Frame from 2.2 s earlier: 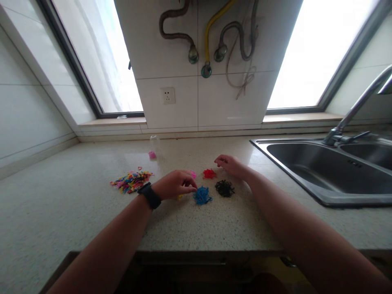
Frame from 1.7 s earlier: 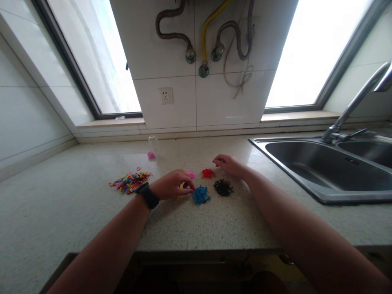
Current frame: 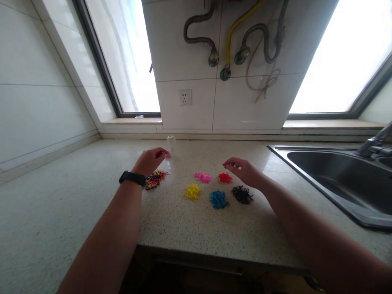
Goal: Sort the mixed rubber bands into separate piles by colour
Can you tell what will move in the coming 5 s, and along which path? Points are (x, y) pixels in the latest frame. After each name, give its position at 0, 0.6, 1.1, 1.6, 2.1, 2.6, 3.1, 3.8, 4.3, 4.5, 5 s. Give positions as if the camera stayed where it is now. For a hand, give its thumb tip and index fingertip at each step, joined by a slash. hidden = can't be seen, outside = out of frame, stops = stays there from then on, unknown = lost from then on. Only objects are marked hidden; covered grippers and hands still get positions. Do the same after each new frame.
black rubber band: hidden hidden hidden (166, 170) (234, 157) (234, 162) (241, 167) (240, 187) hidden hidden hidden
left hand: (165, 155)/(169, 155) (158, 151)/(161, 150) (158, 151)/(162, 150) (160, 151)/(163, 151) (167, 156)/(169, 156) (168, 156)/(170, 155) (168, 156)/(169, 155) (170, 158)/(172, 157) (170, 157)/(171, 156) (169, 156)/(171, 156) (165, 160)/(166, 160)
right hand: (227, 166)/(223, 167) (163, 172)/(163, 174) (155, 175)/(159, 175) (168, 166)/(170, 168) (233, 155)/(234, 158) (238, 160)/(237, 163) (244, 164)/(242, 167) (241, 186)/(243, 187) (238, 172)/(242, 178) stops

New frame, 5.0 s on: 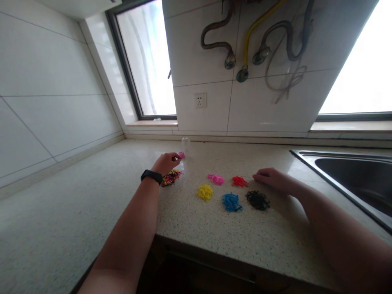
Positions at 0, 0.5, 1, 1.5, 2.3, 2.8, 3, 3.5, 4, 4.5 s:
pink rubber band: hidden hidden hidden (179, 164) (216, 163) (221, 170) (220, 172) (213, 178) hidden hidden
left hand: (180, 160)/(181, 160) (176, 168)/(174, 169) (176, 167)/(174, 168) (179, 162)/(177, 164) (213, 163)/(213, 164) (215, 170)/(215, 166) (216, 172)/(216, 170) (211, 179)/(212, 178) (209, 178)/(213, 178) (206, 174)/(208, 175)

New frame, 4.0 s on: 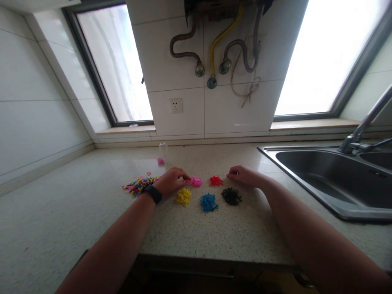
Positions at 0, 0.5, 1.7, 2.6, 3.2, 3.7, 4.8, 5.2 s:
black rubber band: hidden hidden hidden hidden hidden (175, 179) (218, 172) (218, 172)
left hand: (188, 181)/(191, 181) (184, 178)/(186, 178) (159, 159)/(162, 160) (148, 155)/(156, 159) (149, 154)/(156, 160) (149, 155)/(157, 160) (163, 160)/(165, 167) (164, 160)/(166, 168)
right hand: (227, 176)/(231, 179) (228, 176)/(231, 179) (190, 161)/(188, 161) (157, 186)/(159, 185) (159, 185)/(159, 186) (180, 179)/(177, 179) (222, 171)/(222, 170) (223, 172)/(223, 170)

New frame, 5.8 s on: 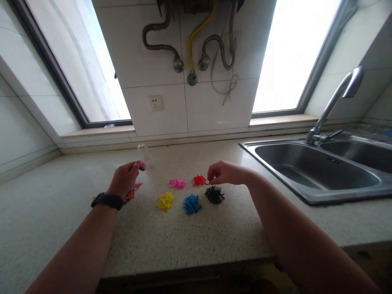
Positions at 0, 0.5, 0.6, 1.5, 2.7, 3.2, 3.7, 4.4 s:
yellow rubber band: hidden hidden hidden hidden (179, 175) (181, 176) (176, 174) (171, 174)
left hand: (141, 163)/(143, 171) (141, 169)/(141, 172) (138, 170)/(138, 171) (131, 182)/(132, 184) (176, 176)/(174, 175) (179, 177)/(177, 177) (171, 175)/(169, 173) (168, 175)/(168, 174)
right hand: (210, 184)/(209, 182) (214, 178)/(213, 178) (214, 173)/(213, 174) (216, 169)/(215, 169) (215, 166)/(214, 167) stops

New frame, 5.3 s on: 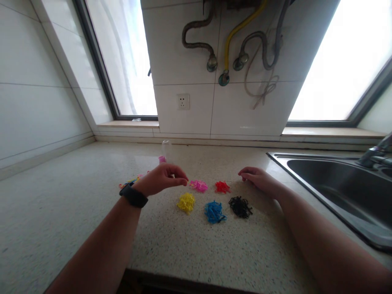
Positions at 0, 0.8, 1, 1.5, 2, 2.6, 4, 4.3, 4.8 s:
red rubber band: hidden hidden hidden hidden hidden (185, 185) (226, 185) hidden hidden
left hand: (187, 183)/(187, 183) (179, 173)/(178, 179) (166, 158)/(167, 167) (155, 152)/(159, 162) (154, 152)/(159, 162) (164, 155)/(166, 167) (179, 167)/(177, 177) stops
right hand: (241, 175)/(238, 176) (239, 176)/(238, 176) (233, 174)/(232, 174) (168, 186)/(167, 185) (156, 189)/(159, 187) (189, 186)/(188, 186) (230, 186)/(228, 186) (229, 186)/(226, 184) (235, 187)/(233, 188)

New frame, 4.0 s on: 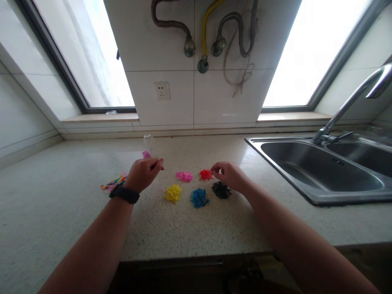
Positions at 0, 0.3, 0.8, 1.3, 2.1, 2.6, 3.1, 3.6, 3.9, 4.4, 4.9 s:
yellow rubber band: hidden hidden hidden hidden hidden hidden hidden hidden hidden (138, 166) (156, 178)
left hand: (163, 162)/(162, 171) (164, 161)/(163, 171) (164, 161)/(163, 171) (153, 151)/(156, 162) (118, 164)/(122, 167) (117, 161)/(120, 164) (123, 173)/(126, 173) (121, 177)/(122, 177) (121, 173)/(121, 174) (135, 166)/(136, 167) (148, 182)/(148, 178)
right hand: (213, 173)/(211, 173) (212, 173)/(210, 171) (217, 173)/(215, 174) (221, 169)/(220, 170) (228, 164)/(229, 163) (219, 162)/(219, 159) (186, 169)/(181, 167) (236, 158)/(233, 156) (227, 161)/(226, 160) (226, 163)/(224, 162) (225, 164)/(223, 164)

